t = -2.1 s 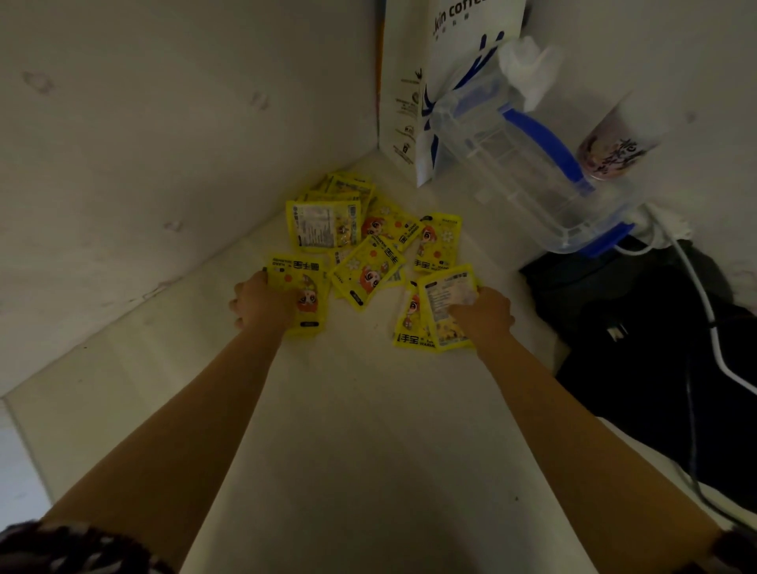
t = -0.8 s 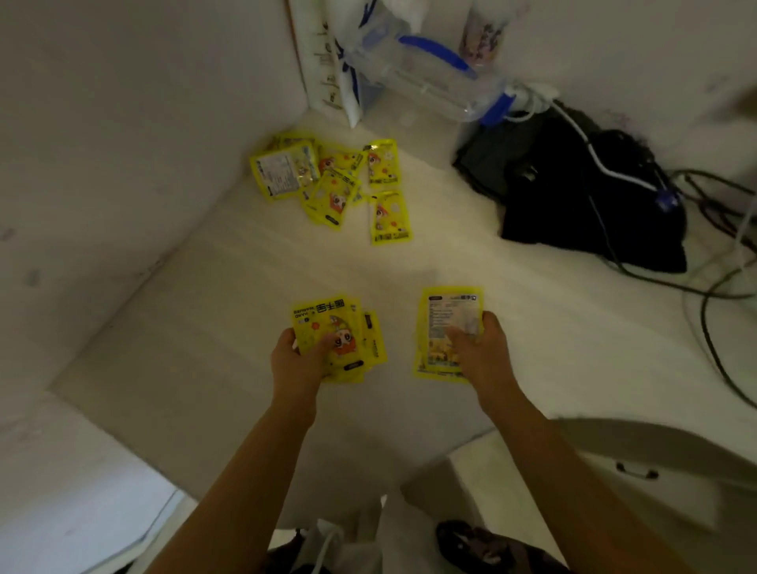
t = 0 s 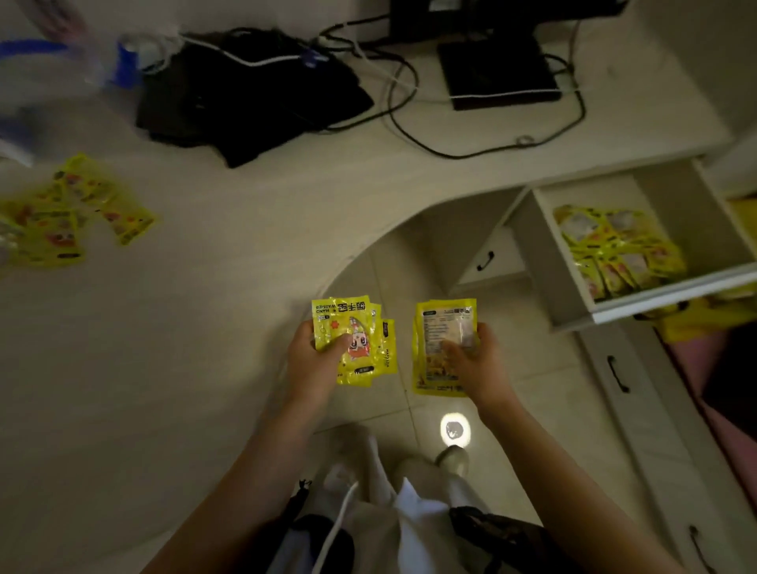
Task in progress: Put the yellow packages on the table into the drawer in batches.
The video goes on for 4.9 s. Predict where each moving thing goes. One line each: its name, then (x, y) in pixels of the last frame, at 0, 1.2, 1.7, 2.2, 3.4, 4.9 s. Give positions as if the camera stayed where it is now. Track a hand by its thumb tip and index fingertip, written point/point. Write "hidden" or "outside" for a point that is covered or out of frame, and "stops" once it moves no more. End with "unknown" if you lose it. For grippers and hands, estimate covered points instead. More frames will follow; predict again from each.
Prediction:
bunch of yellow cartoon packets: (354, 341) (621, 275) (633, 248) (627, 238) (617, 225) (617, 225)
bunch of yellow packets with white label: (445, 346) (723, 306) (731, 251) (708, 221) (659, 222) (659, 222)
left hand: (349, 335)/(340, 327) (626, 268)/(613, 260) (649, 236)/(612, 234) (644, 228)/(606, 231) (613, 219)/(597, 220) (634, 441)/(613, 433)
right hand: (445, 343)/(454, 333) (739, 298)/(743, 297) (744, 241)/(748, 238) (719, 212)/(713, 209) (689, 228)/(684, 231) (650, 365)/(621, 357)

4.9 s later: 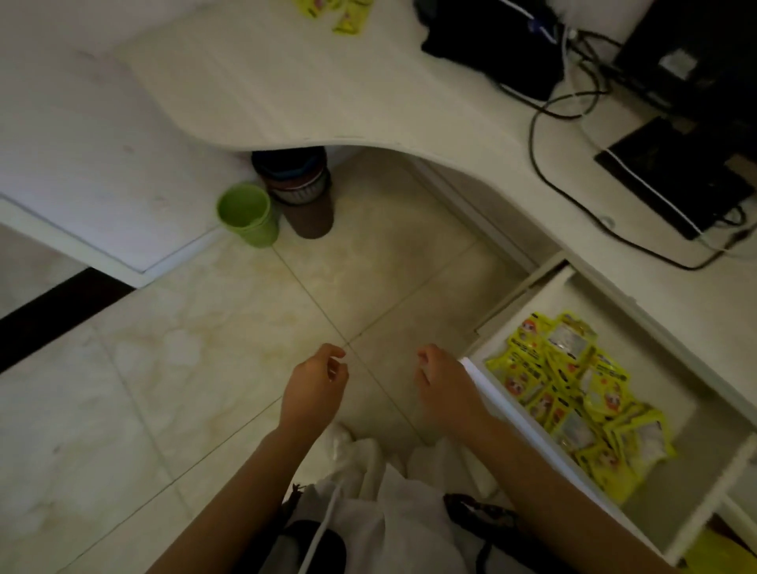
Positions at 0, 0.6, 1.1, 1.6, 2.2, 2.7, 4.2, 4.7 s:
small bunch of yellow packets: (351, 18) (351, 18) (351, 18) (351, 18) (351, 18) (351, 18) outside outside
left hand: (342, 360)/(343, 349) (232, 254)/(234, 249) (229, 137)/(229, 135) (227, 56)/(229, 55) (249, 5)/(251, 8) outside outside outside
right hand: (419, 363)/(418, 349) (312, 259)/(316, 252) (292, 130)/(297, 126) (290, 44)/(296, 43) (309, 4)/(317, 7) outside/(354, 4) outside outside

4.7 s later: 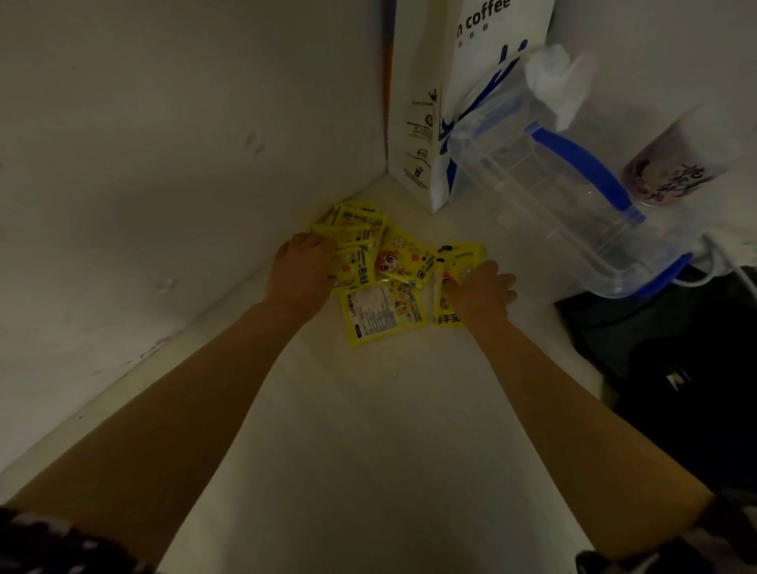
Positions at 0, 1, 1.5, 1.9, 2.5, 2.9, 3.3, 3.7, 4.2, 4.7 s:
bunch of yellow cartoon packets: (347, 263) (369, 305) (391, 313) (377, 323) (348, 366) (331, 418) (329, 450) (332, 480) outside outside
small bunch of yellow packets: (457, 284) (445, 263) (413, 253) (410, 254) (450, 303) (469, 371) (471, 417) (500, 491) outside outside
single yellow cartoon packet: (405, 257) (405, 257) (388, 256) (391, 260) (410, 301) (423, 363) (423, 399) (433, 401) stops
left hand: (332, 277)/(330, 245) (363, 316)/(352, 304) (387, 320)/(367, 286) (373, 326)/(352, 304) (350, 373)/(330, 369) (335, 424)/(321, 420) (330, 461)/(317, 456) (330, 504)/(320, 487) outside outside
right hand: (444, 275)/(484, 273) (440, 255)/(456, 270) (400, 251)/(419, 250) (416, 257)/(426, 247) (442, 297)/(458, 290) (457, 364)/(474, 352) (460, 405)/(477, 396) (488, 469)/(510, 466) outside outside

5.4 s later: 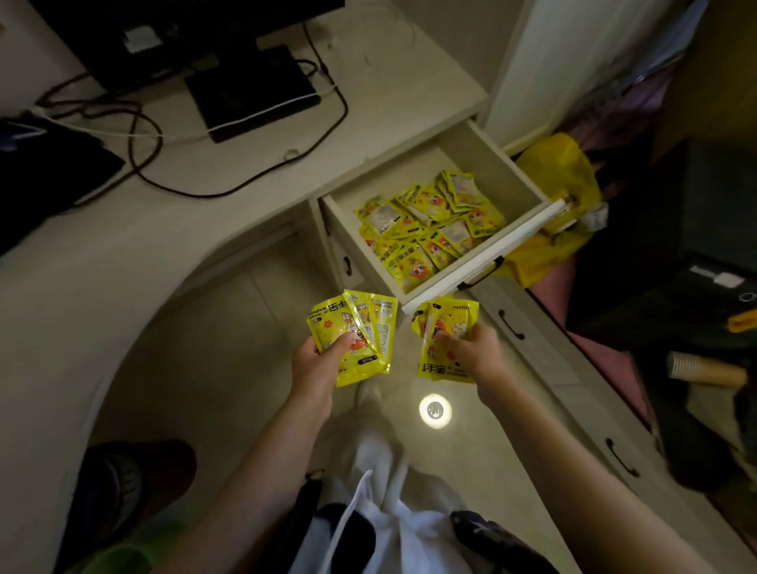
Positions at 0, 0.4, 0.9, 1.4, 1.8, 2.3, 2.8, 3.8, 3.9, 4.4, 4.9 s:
bunch of yellow cartoon packets: (354, 336) (373, 256) (403, 237) (413, 254) (417, 263) (420, 265) (420, 265) hidden hidden hidden hidden
small bunch of yellow packets: (447, 338) (465, 231) (458, 194) (458, 204) (455, 216) (451, 226) hidden hidden hidden hidden hidden
left hand: (354, 334)/(347, 332) (377, 244)/(369, 245) (407, 207)/(390, 223) (415, 231)/(408, 239) (414, 250)/(411, 257) (402, 251)/(396, 253) (368, 286)/(360, 285) (143, 565)/(134, 557) (100, 573)/(92, 567) outside outside
right hand: (438, 333)/(444, 329) (452, 237)/(463, 236) (448, 204)/(456, 207) (455, 217)/(455, 217) (455, 222)/(452, 224) (486, 197)/(481, 205) (420, 221)/(412, 220) (179, 437)/(173, 428) (139, 444)/(133, 435) outside outside

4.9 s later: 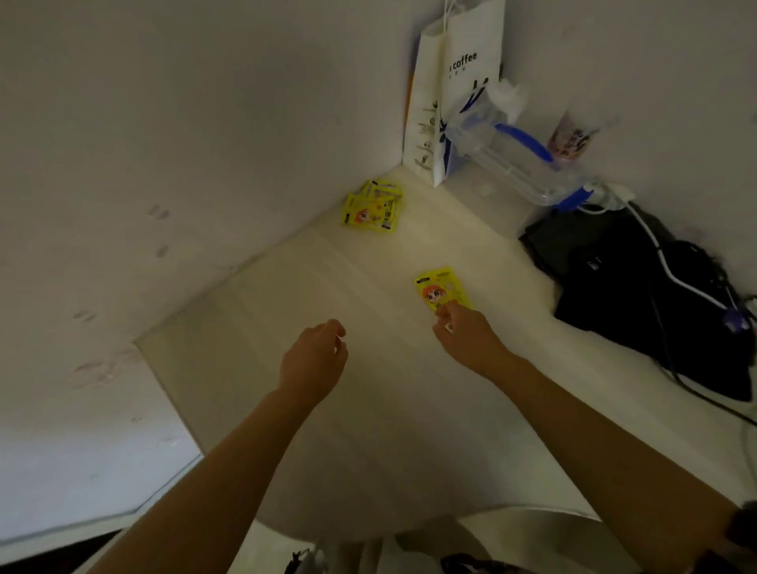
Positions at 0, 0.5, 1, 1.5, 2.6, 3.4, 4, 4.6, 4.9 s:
single yellow cartoon packet: (441, 292) (437, 293) (430, 276) (428, 242) (440, 228) (447, 252) (451, 353) (473, 502) outside
pair of yellow cartoon packets: (370, 212) (370, 212) (377, 213) (366, 234) (386, 209) (387, 249) (372, 338) (393, 444) (460, 528)
yellow packet with white label: hidden (387, 191) (387, 191) (387, 191) (414, 222) (427, 244) (423, 345) (437, 481) outside
left hand: (340, 337)/(341, 329) (346, 259)/(348, 254) (371, 220)/(371, 207) (362, 235)/(355, 213) (385, 196)/(370, 198) (387, 243)/(370, 227) (366, 333)/(364, 326) (386, 432)/(387, 429) (454, 510)/(456, 510)
right hand: (436, 325)/(440, 315) (434, 292)/(460, 281) (422, 268)/(441, 249) (419, 231)/(431, 226) (425, 211)/(448, 210) (437, 239)/(450, 234) (441, 346)/(455, 330) (469, 485)/(492, 477) outside

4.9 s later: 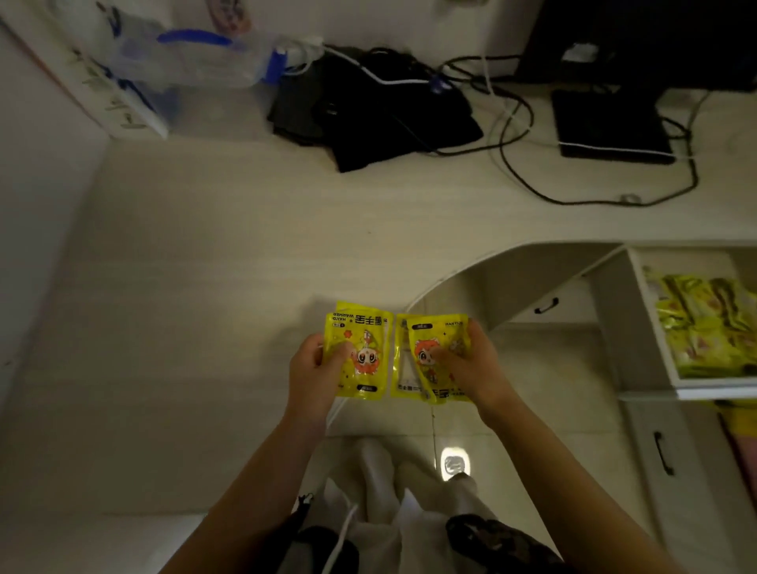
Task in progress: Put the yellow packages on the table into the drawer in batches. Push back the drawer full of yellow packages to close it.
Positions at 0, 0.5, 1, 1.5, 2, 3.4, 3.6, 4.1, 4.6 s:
single yellow cartoon packet: (439, 356) (682, 429) outside outside outside (743, 284) stops
pair of yellow cartoon packets: (358, 352) (562, 389) (681, 389) (730, 341) (722, 316) (661, 289) (650, 289) stops
yellow packet with white label: (406, 359) (680, 426) outside outside outside (725, 277) (724, 273) hidden hidden
left hand: (347, 346)/(346, 343) (568, 381)/(565, 379) (695, 379)/(693, 375) (748, 330)/(738, 326) (754, 299)/(707, 301) (664, 293)/(650, 285) (665, 298)/(653, 292) (736, 345)/(724, 344) (722, 392)/(705, 399)
right hand: (434, 350)/(442, 332) (677, 421)/(686, 404) outside outside outside outside/(748, 274) outside outside outside

